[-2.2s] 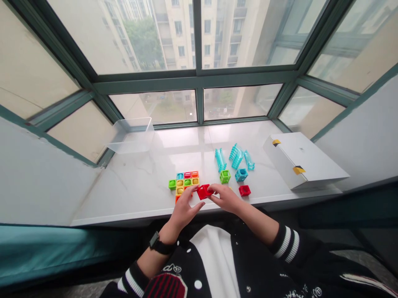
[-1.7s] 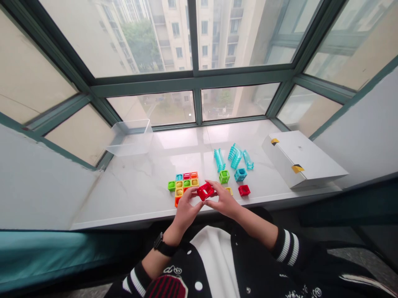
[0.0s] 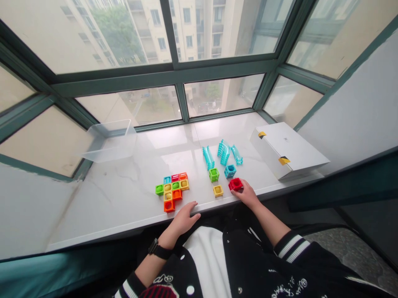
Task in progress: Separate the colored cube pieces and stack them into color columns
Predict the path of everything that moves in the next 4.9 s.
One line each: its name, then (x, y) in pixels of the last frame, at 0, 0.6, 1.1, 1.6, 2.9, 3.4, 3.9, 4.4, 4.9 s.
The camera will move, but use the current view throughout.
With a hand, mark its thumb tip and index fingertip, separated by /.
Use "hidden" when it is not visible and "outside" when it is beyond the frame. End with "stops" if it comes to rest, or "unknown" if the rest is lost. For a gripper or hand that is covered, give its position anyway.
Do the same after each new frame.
left hand: (198, 215)/(198, 204) (199, 215)/(198, 204) (198, 215)/(199, 204) (202, 190)/(200, 182) (209, 183)/(204, 171) (163, 197)/(159, 191) (175, 207)/(168, 197) (175, 206)/(171, 198) (177, 207)/(175, 198)
right hand: (232, 190)/(234, 180) (232, 190)/(235, 181) (231, 190)/(236, 180) (231, 190)/(236, 181) (231, 190)/(236, 180) (231, 190)/(237, 180) (254, 192)/(258, 177) (239, 183)/(234, 175) (192, 205)/(184, 198)

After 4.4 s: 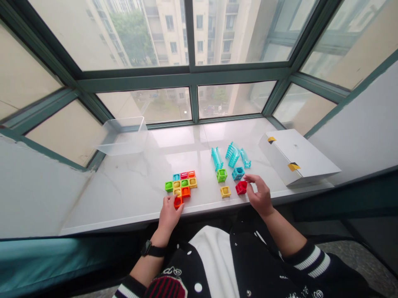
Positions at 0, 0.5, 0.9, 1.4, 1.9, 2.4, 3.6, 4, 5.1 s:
orange cube piece: (178, 201) (182, 202) (176, 204) (192, 192) (198, 194) (247, 166) (252, 174) stops
left hand: (182, 203)/(178, 195) (184, 204)/(183, 195) (176, 202)/(176, 194) (191, 199)/(189, 189) (199, 202)/(191, 187) (198, 199)/(191, 182) (187, 197)/(182, 189) (189, 198)/(184, 189) (189, 200)/(190, 186)
right hand: (249, 184)/(245, 176) (200, 203)/(192, 195) (196, 206)/(189, 197) (195, 201)/(195, 184) (198, 205)/(198, 182) (241, 174)/(248, 156) (248, 178)/(254, 170) (248, 178)/(254, 170) (205, 198)/(198, 194)

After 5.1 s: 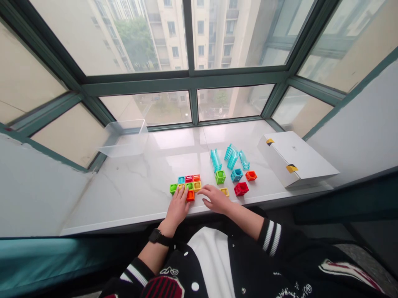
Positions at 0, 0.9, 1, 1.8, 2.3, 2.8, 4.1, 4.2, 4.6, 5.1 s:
orange cube piece: (191, 195) (196, 199) (196, 200) (206, 191) (197, 193) (205, 194) (254, 173) stops
left hand: (188, 201)/(189, 188) (191, 206)/(194, 191) (192, 206)/(194, 191) (204, 203)/(198, 186) (197, 195)/(195, 189) (204, 198)/(200, 192) (192, 201)/(194, 194) stops
right hand: (203, 199)/(197, 195) (201, 204)/(200, 203) (201, 204)/(200, 204) (211, 195)/(214, 193) (208, 198)/(208, 187) (205, 202)/(203, 186) (251, 177)/(255, 168) (250, 177)/(254, 169) (247, 178)/(253, 170) (248, 177)/(251, 171)

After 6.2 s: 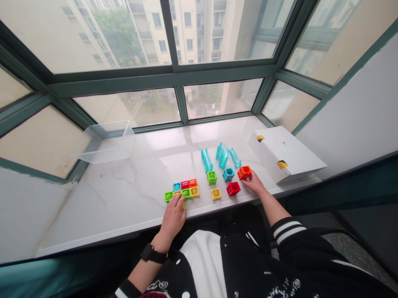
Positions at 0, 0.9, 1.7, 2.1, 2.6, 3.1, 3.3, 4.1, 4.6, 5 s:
yellow cube piece: (183, 204) (181, 204) (178, 203) (179, 198) (194, 199) (207, 194) (214, 187) (217, 191) stops
left hand: (184, 208)/(186, 198) (178, 210)/(183, 204) (174, 203)/(174, 203) (174, 197)/(175, 199) (193, 197)/(187, 197) (207, 202)/(202, 190) (210, 202)/(206, 188) (215, 200)/(213, 193) stops
right hand: (242, 180)/(245, 170) (207, 200)/(197, 193) (198, 210)/(190, 195) (189, 209)/(184, 191) (197, 204)/(190, 192) (212, 201)/(204, 188) (220, 193)/(214, 182) (223, 194)/(218, 186) stops

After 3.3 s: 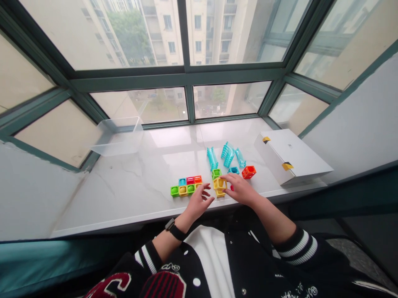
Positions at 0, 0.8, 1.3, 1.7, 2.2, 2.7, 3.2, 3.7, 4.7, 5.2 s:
left hand: (214, 198)/(210, 185) (218, 197)/(217, 190) (218, 198)/(217, 191) (218, 198)/(217, 191) (218, 198)/(217, 191) (218, 198)/(218, 188) (218, 197)/(218, 187) (214, 201)/(214, 188) (181, 194)/(180, 184) (194, 194)/(196, 183)
right hand: (224, 189)/(219, 178) (226, 191)/(222, 184) (225, 192)/(221, 185) (225, 192)/(220, 185) (224, 192)/(221, 185) (224, 192)/(220, 185) (224, 192)/(220, 185) (225, 192)/(220, 185) (223, 192)/(220, 183) (203, 192)/(202, 190)

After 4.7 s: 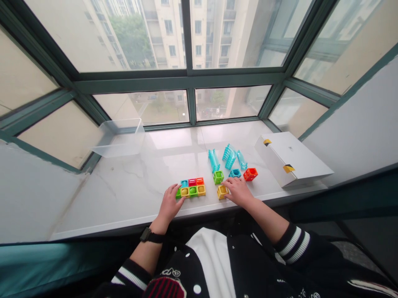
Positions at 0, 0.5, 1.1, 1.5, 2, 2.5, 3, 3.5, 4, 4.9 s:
yellow cube piece: (201, 190) (201, 190) (201, 192) (216, 181) (205, 192) (207, 195) (215, 193) (231, 183) (227, 185) (223, 188)
left hand: (183, 196)/(182, 185) (196, 196)/(198, 185) (191, 198)/(196, 188) (202, 199)/(199, 182) (205, 198)/(203, 188) (208, 199)/(205, 189) (216, 201)/(212, 189) (221, 200)/(217, 186) (219, 200)/(219, 191) (219, 199)/(220, 189)
right hand: (225, 194)/(222, 184) (205, 194)/(204, 192) (206, 192)/(205, 194) (222, 186)/(222, 187) (211, 198)/(209, 192) (212, 200)/(207, 186) (221, 197)/(216, 186) (237, 187)/(232, 178) (233, 187)/(228, 178) (228, 190)/(223, 182)

